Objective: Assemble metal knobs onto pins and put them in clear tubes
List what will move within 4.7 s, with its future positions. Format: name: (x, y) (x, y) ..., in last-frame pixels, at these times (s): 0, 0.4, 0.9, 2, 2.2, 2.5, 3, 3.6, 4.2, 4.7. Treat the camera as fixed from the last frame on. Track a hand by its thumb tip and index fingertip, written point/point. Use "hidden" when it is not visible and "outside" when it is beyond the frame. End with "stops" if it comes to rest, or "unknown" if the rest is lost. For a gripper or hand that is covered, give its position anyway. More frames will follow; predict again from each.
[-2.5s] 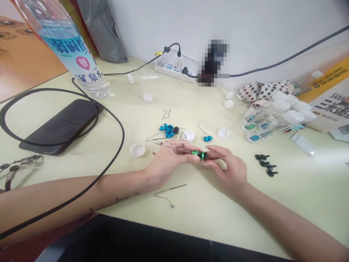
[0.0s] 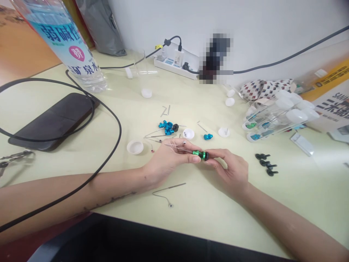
left hand: (203, 160)/(202, 152) (204, 159)/(201, 152) (203, 160)/(202, 152) (203, 159)/(203, 151) (202, 159)/(202, 151) (203, 159)/(202, 151) (202, 157)/(200, 150) (208, 159)/(206, 157) (213, 162)/(202, 178) (207, 153)/(194, 159)
right hand: (208, 159)/(206, 155) (209, 160)/(207, 156) (212, 159)/(206, 155) (222, 162)/(207, 151) (222, 163)/(208, 151) (223, 166)/(206, 150) (219, 167)/(205, 151) (209, 161)/(201, 160) (213, 160)/(202, 171) (211, 156)/(199, 165)

